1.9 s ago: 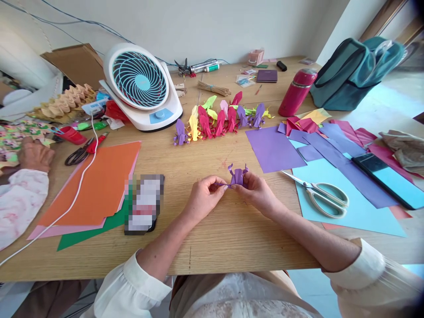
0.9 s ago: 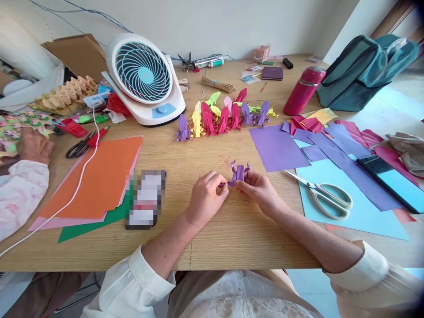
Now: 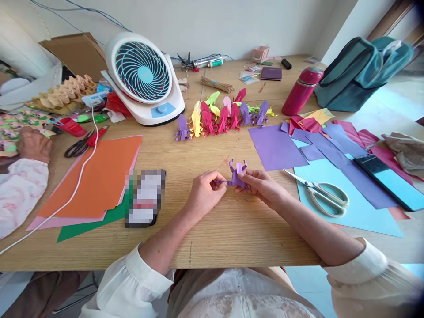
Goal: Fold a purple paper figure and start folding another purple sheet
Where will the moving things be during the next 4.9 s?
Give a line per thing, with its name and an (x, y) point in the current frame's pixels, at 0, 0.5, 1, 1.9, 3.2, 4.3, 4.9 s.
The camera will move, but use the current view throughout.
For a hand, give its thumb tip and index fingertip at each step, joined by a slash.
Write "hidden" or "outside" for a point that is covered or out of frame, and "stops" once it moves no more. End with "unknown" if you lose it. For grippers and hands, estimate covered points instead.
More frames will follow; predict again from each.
left hand: (222, 184)/(225, 186) (222, 185)/(225, 186) (223, 183)/(226, 188) (227, 181)/(226, 185) (229, 183)/(229, 187) (234, 184)/(233, 185) (233, 184)/(232, 183)
right hand: (238, 174)/(237, 182) (233, 182)/(232, 181) (231, 180)/(234, 182) (230, 181)/(231, 182) (232, 181)/(236, 185) (236, 178)/(238, 181) (238, 176)/(239, 179)

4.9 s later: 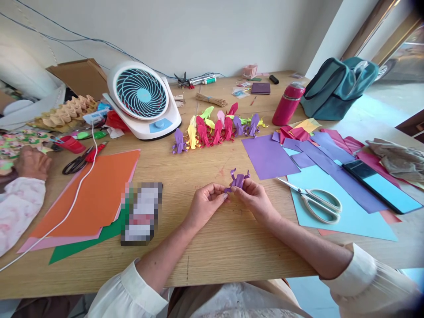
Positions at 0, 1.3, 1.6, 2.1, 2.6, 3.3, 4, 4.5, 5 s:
right hand: (232, 187)/(234, 189) (227, 195)/(230, 195) (229, 192)/(231, 194) stops

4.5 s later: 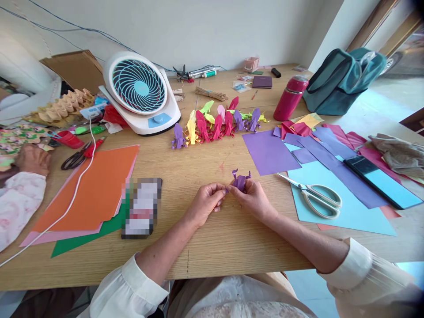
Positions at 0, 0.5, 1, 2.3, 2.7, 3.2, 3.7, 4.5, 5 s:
purple origami frog: (240, 182) (240, 182) (241, 181) (240, 182) (233, 179) (233, 181) (228, 186) (228, 185) (226, 182)
left hand: (230, 191)/(229, 194) (230, 191)/(226, 196) (228, 190)/(224, 197) (228, 191)/(227, 191) (226, 187)/(224, 185) (226, 191)/(224, 190) (225, 198)/(223, 196) (220, 198)/(220, 193) (220, 195)/(219, 196)
right hand: (227, 187)/(232, 193) (228, 186)/(232, 192) (228, 185)/(234, 193) (227, 188)/(232, 193) (236, 176)/(232, 186) (234, 179)/(238, 187) (234, 185)/(232, 174) (245, 197)/(243, 196) (243, 191)/(240, 194)

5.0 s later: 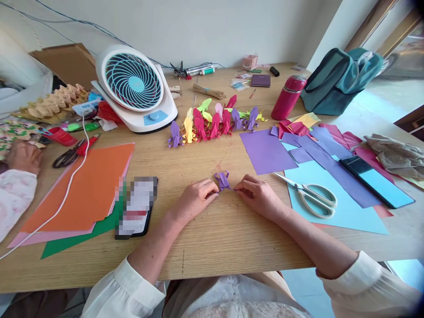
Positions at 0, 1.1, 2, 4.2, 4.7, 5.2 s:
left hand: (216, 194)/(216, 196) (214, 202)/(222, 196) (215, 219)/(222, 196) (194, 187)/(202, 178) stops
right hand: (240, 191)/(237, 193) (241, 199)/(238, 198) (243, 202)/(230, 194) unknown

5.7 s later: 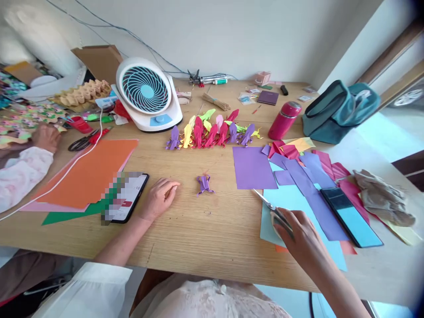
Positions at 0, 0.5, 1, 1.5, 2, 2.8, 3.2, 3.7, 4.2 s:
purple origami frog: (204, 184) (204, 184) (203, 183) (210, 171) (200, 156) stops
purple paper sheet: (253, 167) (253, 167) (253, 167) (253, 167) (253, 167) (235, 176) (240, 183) (234, 202) (226, 202)
white-handled scissors: (276, 215) (290, 213) (294, 215) stops
left hand: (175, 187)/(181, 187) (190, 201)/(196, 193) (207, 210)/(209, 215) (192, 167)/(195, 169) (200, 174)/(204, 169) (208, 176)/(216, 174) (207, 184)/(213, 184) (203, 186)/(211, 182) (203, 174)/(212, 174)
right hand: (278, 225)/(277, 211) (294, 219)/(293, 206) (215, 194)/(212, 184) (221, 176)/(216, 176) (239, 186)/(239, 171) (232, 201)/(228, 185) (238, 207)/(229, 194) (231, 230)/(225, 218) (229, 236)/(221, 231)

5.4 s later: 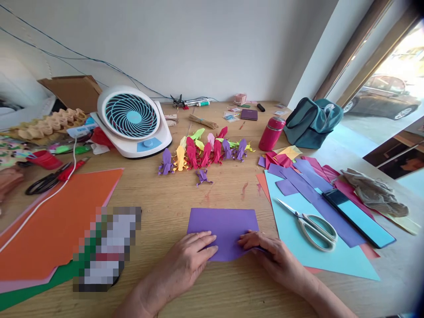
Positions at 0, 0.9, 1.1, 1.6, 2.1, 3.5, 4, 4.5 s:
purple paper sheet: (224, 231) (213, 239) (209, 244) (208, 244) (203, 234) (209, 230) (207, 244) (208, 258)
left hand: (207, 256)/(222, 250) (188, 267)/(203, 253) (216, 289)/(229, 263) (217, 261)/(218, 270) (223, 246)/(218, 246) (215, 214)/(215, 215) (225, 229)/(218, 222) (226, 250)/(220, 228)
right hand: (254, 250)/(243, 251) (251, 266)/(243, 265) (248, 272)/(240, 273) (248, 266)/(242, 256) (246, 246)/(244, 251) (239, 227)/(240, 232) (240, 230)/(242, 233) (244, 234)/(244, 236)

